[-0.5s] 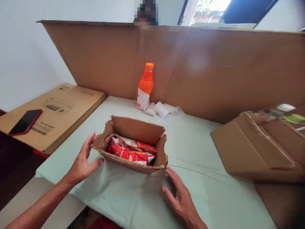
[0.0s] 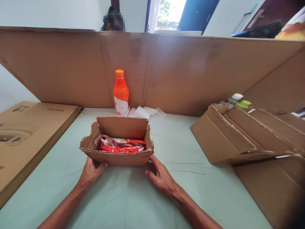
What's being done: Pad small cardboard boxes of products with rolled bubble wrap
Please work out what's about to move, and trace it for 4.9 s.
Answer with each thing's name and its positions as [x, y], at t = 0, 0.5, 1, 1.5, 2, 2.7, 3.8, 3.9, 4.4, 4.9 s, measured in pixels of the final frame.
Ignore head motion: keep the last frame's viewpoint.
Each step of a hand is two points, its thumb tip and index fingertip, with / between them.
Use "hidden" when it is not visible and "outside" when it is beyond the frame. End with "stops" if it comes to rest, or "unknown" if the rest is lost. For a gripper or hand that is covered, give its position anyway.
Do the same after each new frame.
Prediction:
small cardboard box of red snack packets: [120, 144] [117, 144] [117, 141] [120, 151] stops
bubble wrap strip: [142, 113] [145, 113] [170, 149] [193, 225] [167, 199] [161, 200] [157, 193] [157, 192] [159, 201] [159, 208]
left hand: [108, 161]/[101, 151] [110, 159]/[105, 151] [107, 160]/[98, 148] [170, 222]/[166, 175] outside/[155, 200] outside [146, 221]/[151, 199] [146, 217]/[150, 195] [147, 220]/[150, 198] [146, 217]/[148, 194]
right hand: [148, 170]/[143, 153] [146, 117]/[145, 116] [188, 152]/[185, 152] [216, 218]/[202, 210] [187, 154]/[183, 154] [172, 165]/[167, 162] outside/[170, 226] outside/[165, 225] outside/[164, 223] outside/[169, 220]

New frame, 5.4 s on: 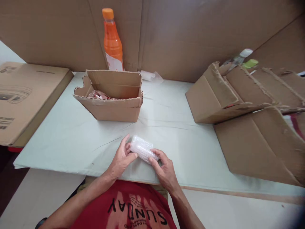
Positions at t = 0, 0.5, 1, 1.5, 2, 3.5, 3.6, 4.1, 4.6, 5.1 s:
small cardboard box of red snack packets: [112, 97] [112, 97] [108, 92] [104, 89] [117, 98] [246, 156] [249, 155] [254, 153] stops
bubble wrap strip: [143, 149] [147, 156] [149, 92] [127, 101] [240, 149] [240, 149] [240, 149] [240, 149] [239, 140] [208, 156]
left hand: [138, 152]/[130, 136] [133, 154]/[133, 136] [92, 107]/[94, 91] [93, 107]/[88, 89] [93, 113]/[85, 100] [210, 174]/[208, 146] [213, 172]/[212, 144] [205, 164]/[210, 143] [198, 200]/[213, 189] [242, 169]/[228, 149]
right hand: [150, 157]/[149, 152] [148, 158]/[147, 154] [136, 83]/[138, 81] [120, 92]/[122, 94] [139, 113]/[142, 101] [223, 178]/[273, 190] [225, 175]/[278, 188] [255, 195]/[276, 192] [267, 146]/[257, 145] outside/[294, 148]

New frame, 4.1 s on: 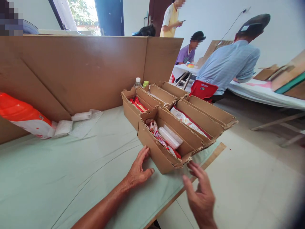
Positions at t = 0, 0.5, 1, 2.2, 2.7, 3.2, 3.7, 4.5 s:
bubble wrap strip: [170, 137] [165, 133] [140, 170] [126, 177] [123, 168] [52, 124] [72, 120] hidden
bubble wrap piece: [181, 116] [181, 116] [181, 116] [174, 110] [115, 142] [28, 124] [55, 125] hidden
left hand: [153, 171]/[150, 148] [161, 220]/[168, 192] [137, 180]/[141, 157] [120, 182]/[126, 167] [117, 185]/[119, 148] [60, 131]/[51, 125] [79, 146]/[77, 137] [78, 123]/[72, 116]
right hand: [185, 174]/[190, 162] [169, 133]/[167, 134] [159, 149]/[152, 143] [176, 116]/[177, 120] [131, 137]/[126, 136] [142, 109]/[140, 109] unknown

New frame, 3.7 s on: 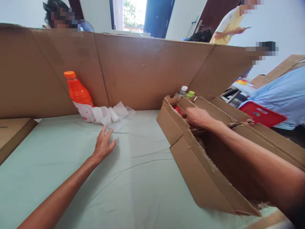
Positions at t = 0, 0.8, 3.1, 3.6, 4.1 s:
left hand: [113, 140]/[112, 130] [114, 118]/[111, 109] [110, 122]/[108, 115] [108, 126]/[106, 120] [108, 125]/[104, 118]

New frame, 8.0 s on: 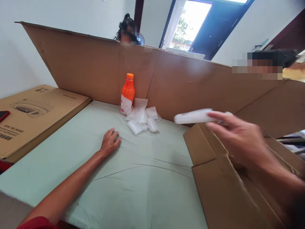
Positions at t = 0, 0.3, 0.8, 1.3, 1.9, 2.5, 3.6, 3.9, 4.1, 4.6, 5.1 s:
small cardboard box of red snack packets: [238, 194] [238, 194] [238, 194] [263, 216] [183, 202] [139, 177] [106, 129] stops
bubble wrap strip: [152, 125] [152, 125] [152, 125] [152, 125] [152, 125] [152, 125] [152, 122] [159, 143] [154, 166] [145, 180] [144, 168]
bubble wrap roll: [194, 117] [143, 103] [136, 109] stops
left hand: [119, 138]/[119, 133] [118, 137]/[119, 133] [117, 137]/[118, 134] [118, 138]/[118, 135] outside/[123, 222] [105, 193]/[107, 167] [95, 142]/[92, 139] [95, 142]/[91, 137] [89, 146]/[78, 133] [130, 182]/[141, 171] [130, 188]/[132, 179]
right hand: [193, 120]/[191, 112] [141, 114]/[143, 107] [132, 122]/[130, 119] [226, 185]/[238, 174] outside/[174, 227] [161, 212]/[162, 202] [157, 126]/[154, 124] [168, 133]/[166, 134] [165, 147]/[164, 150] [161, 171]/[166, 179] [160, 129]/[161, 122]

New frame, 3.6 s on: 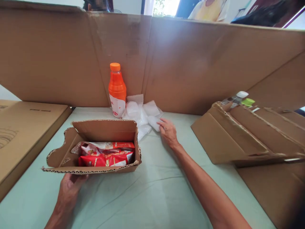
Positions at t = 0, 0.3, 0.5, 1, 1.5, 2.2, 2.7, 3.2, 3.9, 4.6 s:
small cardboard box of red snack packets: [98, 149] [98, 149] [96, 159] stops
bubble wrap strip: [154, 123] [174, 156] [177, 197] outside [163, 199] [167, 185] [168, 182] [170, 203] [165, 213] [166, 226]
left hand: [88, 169]/[84, 163] [87, 170]/[81, 162] [77, 189]/[54, 175] [147, 224]/[158, 202] outside/[148, 211] outside/[142, 211] [150, 225]/[161, 211] [151, 226]/[159, 218] outside/[162, 214] [155, 223]/[154, 204]
right hand: [161, 126]/[157, 123] [182, 139]/[179, 140] [184, 163]/[183, 165] outside [170, 134]/[169, 125] [175, 214]/[172, 197] outside/[168, 215] outside/[169, 219] outside outside

